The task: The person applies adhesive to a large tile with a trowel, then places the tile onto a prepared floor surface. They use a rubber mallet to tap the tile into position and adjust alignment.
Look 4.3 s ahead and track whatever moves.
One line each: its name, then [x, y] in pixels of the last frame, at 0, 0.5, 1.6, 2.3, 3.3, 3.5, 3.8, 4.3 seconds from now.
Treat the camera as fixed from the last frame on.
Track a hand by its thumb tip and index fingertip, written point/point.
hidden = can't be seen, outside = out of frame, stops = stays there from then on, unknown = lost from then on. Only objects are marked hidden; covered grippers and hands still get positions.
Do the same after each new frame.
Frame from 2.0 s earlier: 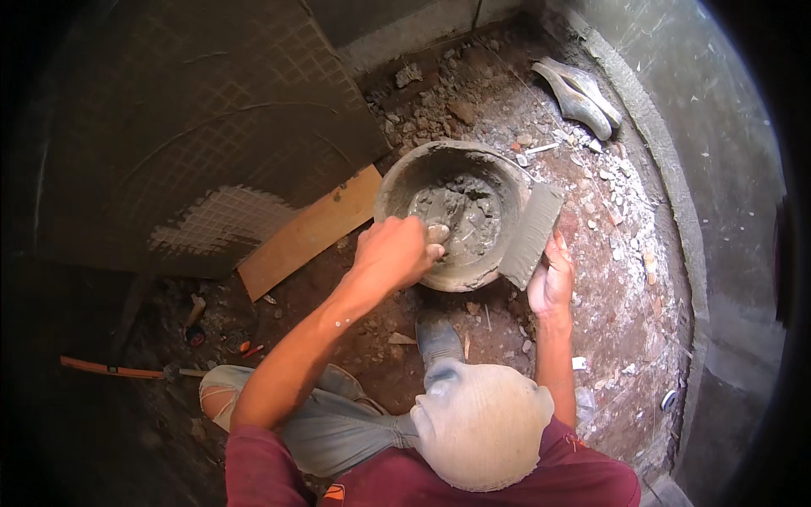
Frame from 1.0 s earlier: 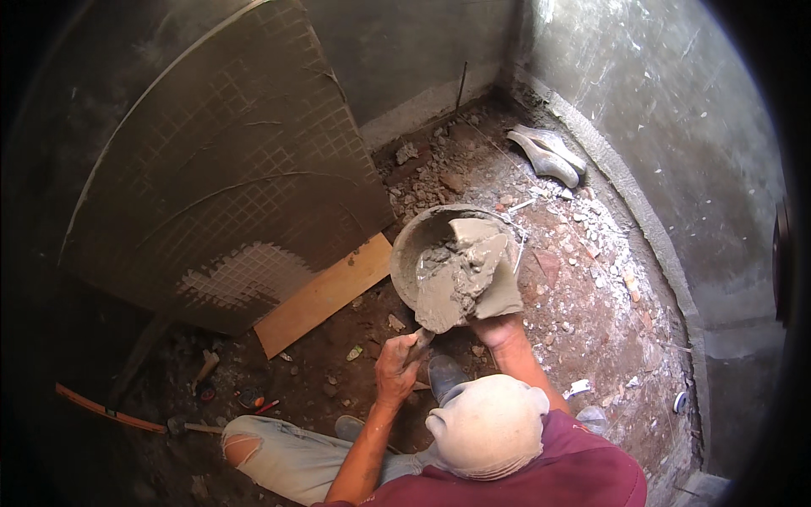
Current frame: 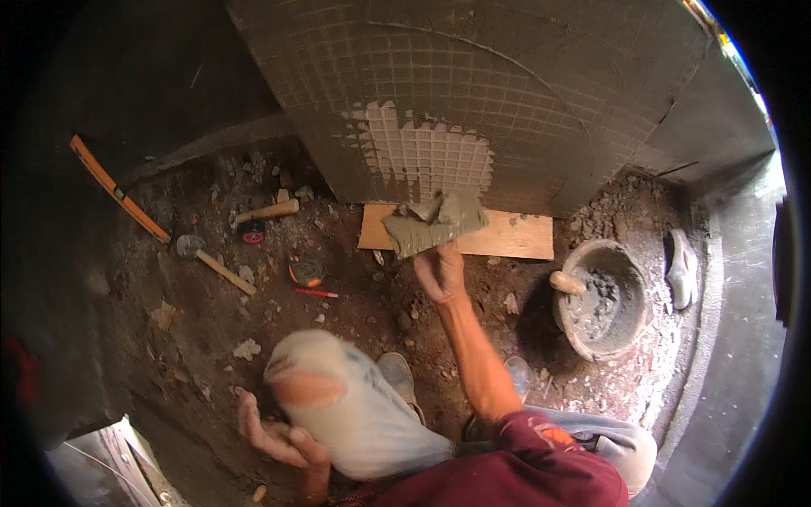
rectangular plastering trowel: [435, 224] [429, 212] [472, 209] [453, 205] [407, 199] [398, 206] [396, 155] [425, 117]
left hand: [291, 430]/[248, 400] [258, 445]/[224, 418] [260, 437]/[230, 407] [266, 439]/[232, 407] [265, 442]/[232, 413] [263, 446]/[233, 419] [267, 447]/[235, 422] [266, 440]/[234, 413]
right hand: [439, 230]/[435, 208] [426, 216]/[436, 210] [471, 212]/[477, 207] [447, 204]/[455, 196] [397, 207]/[408, 195] [390, 212]/[398, 205] [382, 160]/[394, 154] [389, 130]/[408, 130]

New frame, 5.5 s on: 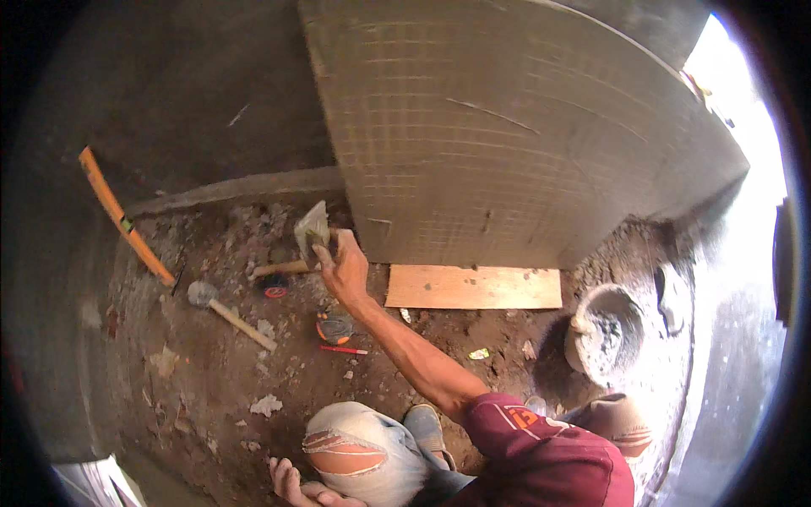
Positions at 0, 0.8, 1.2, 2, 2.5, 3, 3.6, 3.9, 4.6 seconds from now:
rectangular plastering trowel: [313, 233] [584, 310] [605, 367] [605, 367] [605, 367] hidden hidden hidden hidden
large square tile: [494, 139] [494, 139] [494, 139] [525, 182] [499, 311] [499, 342] [503, 392] outside hidden
left hand: [320, 500]/[290, 468] [184, 342]/[174, 316] [199, 60]/[210, 69] [266, 70]/[263, 82] [187, 222]/[191, 231] [268, 280]/[253, 283] [214, 413]/[205, 406] outside unknown
right hand: [328, 247]/[338, 235] [591, 330]/[593, 315] [703, 149]/[698, 148] [682, 162]/[676, 173] [673, 276]/[678, 288] [653, 315]/[649, 333] [694, 329]/[688, 337] [720, 320]/[709, 309] unknown

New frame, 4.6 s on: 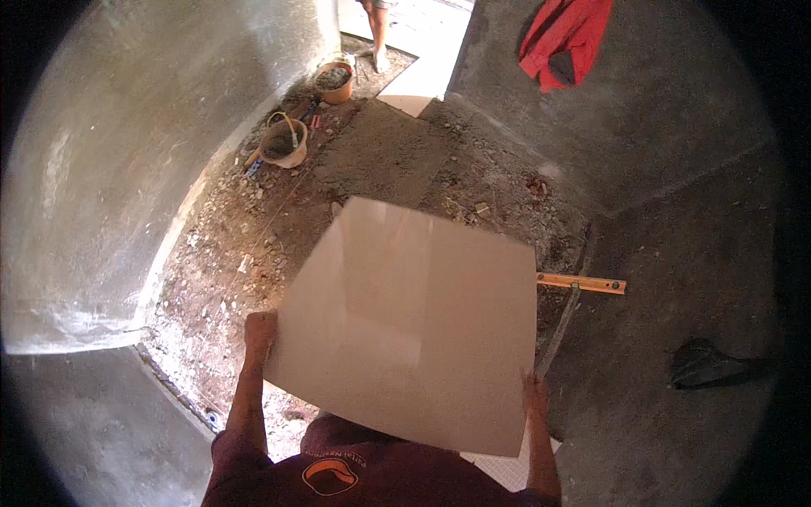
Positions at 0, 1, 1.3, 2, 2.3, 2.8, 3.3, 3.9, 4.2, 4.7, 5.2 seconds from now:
large square tile: [408, 323] [416, 192] [406, 178] [385, 172] stops
left hand: [274, 312]/[270, 326] [377, 250]/[387, 256] [384, 224]/[389, 231] [377, 219]/[385, 223] [379, 214]/[387, 217] [379, 207]/[380, 213] [376, 209]/[377, 216] [378, 206]/[380, 214] [378, 209]/[380, 218] [376, 214]/[377, 226] [373, 219]/[374, 231]
right hand: [527, 375]/[529, 377] [481, 131]/[489, 141] [458, 125]/[466, 131] [434, 133]/[440, 137] [432, 131]/[438, 134] [431, 131]/[437, 135] [430, 131]/[436, 135] stops

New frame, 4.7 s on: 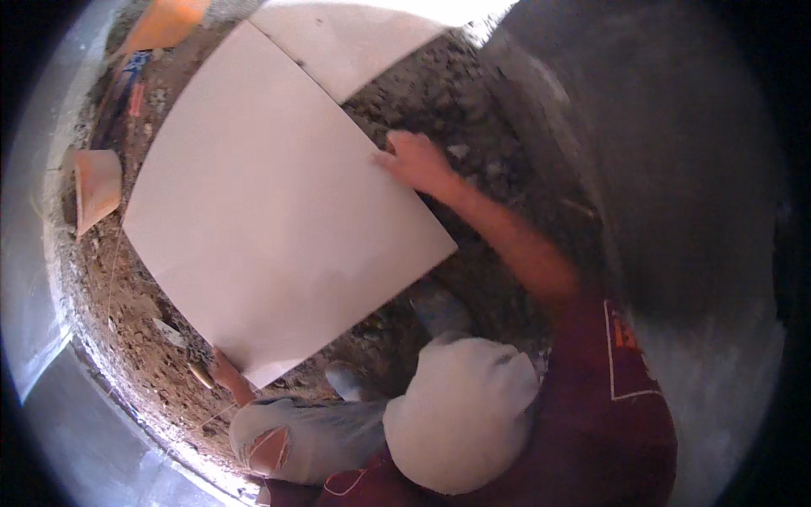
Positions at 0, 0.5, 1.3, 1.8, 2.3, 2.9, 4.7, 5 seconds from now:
left hand: [216, 346]/[227, 352] [217, 344]/[224, 355] [277, 299]/[246, 247] [277, 295]/[243, 248] [331, 324]/[293, 311] [363, 326]/[348, 282] [298, 199]/[261, 147] [297, 205]/[260, 151]
right hand: [369, 159]/[395, 153] [365, 160]/[386, 150] [288, 267]/[275, 205] [305, 258]/[291, 214] [234, 324]/[191, 288] [306, 243]/[288, 191] [237, 134]/[242, 73] [197, 118]/[203, 57]

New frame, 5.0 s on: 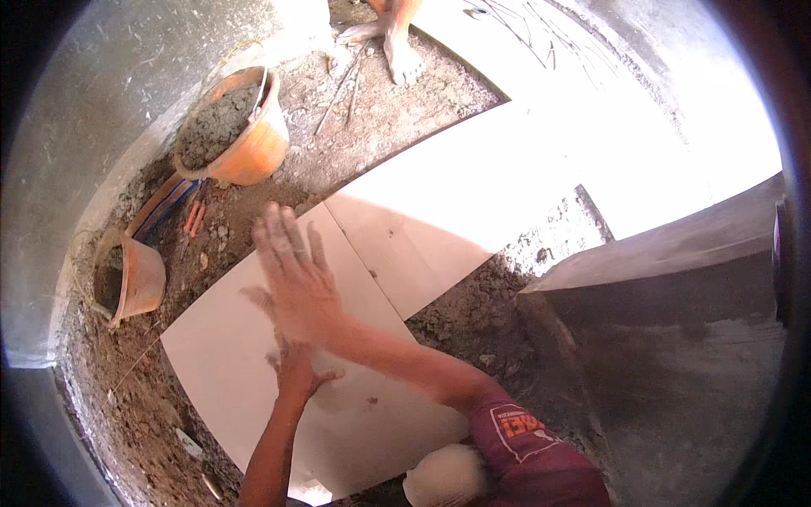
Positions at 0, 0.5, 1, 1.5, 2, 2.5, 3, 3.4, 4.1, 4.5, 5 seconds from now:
rubber mallet: outside outside outside outside outside outside [365, 322] [352, 298] [351, 337] [421, 383] [436, 398]
left hand: [343, 380]/[312, 325] [376, 353]/[324, 322] [403, 392]/[337, 389] outside outside outside [358, 354]/[320, 314] [361, 358]/[324, 314] [358, 353]/[318, 315] [385, 405]/[338, 376] [392, 410]/[345, 386]
right hand: [268, 295]/[280, 238] [339, 252]/[335, 229] [335, 229]/[326, 209] [330, 258]/[325, 236] [349, 328]/[354, 305] outside/[277, 501] [396, 361]/[396, 330] [380, 333]/[378, 297] [395, 370]/[391, 330] [462, 404]/[459, 367] [466, 409]/[461, 377]

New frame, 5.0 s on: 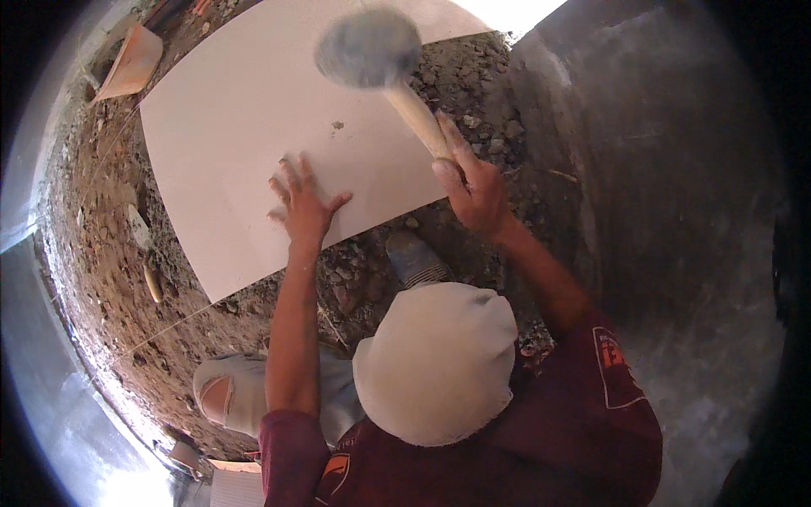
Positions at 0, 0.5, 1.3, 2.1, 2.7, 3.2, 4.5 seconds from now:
rubber mallet: [397, 91] [279, 16] [220, 64] outside outside outside outside
left hand: [349, 198]/[302, 160] [364, 228]/[333, 193] [349, 197]/[314, 150] [313, 139]/[295, 88] [286, 98]/[270, 56] [270, 115]/[244, 79] [280, 128]/[244, 91]
right hand: [435, 161]/[434, 115] [343, 108]/[334, 80] [298, 109]/[292, 68] [349, 52]/[353, 21] [337, 25]/outside [320, 12]/[325, 3] [310, 48]/[321, 10]

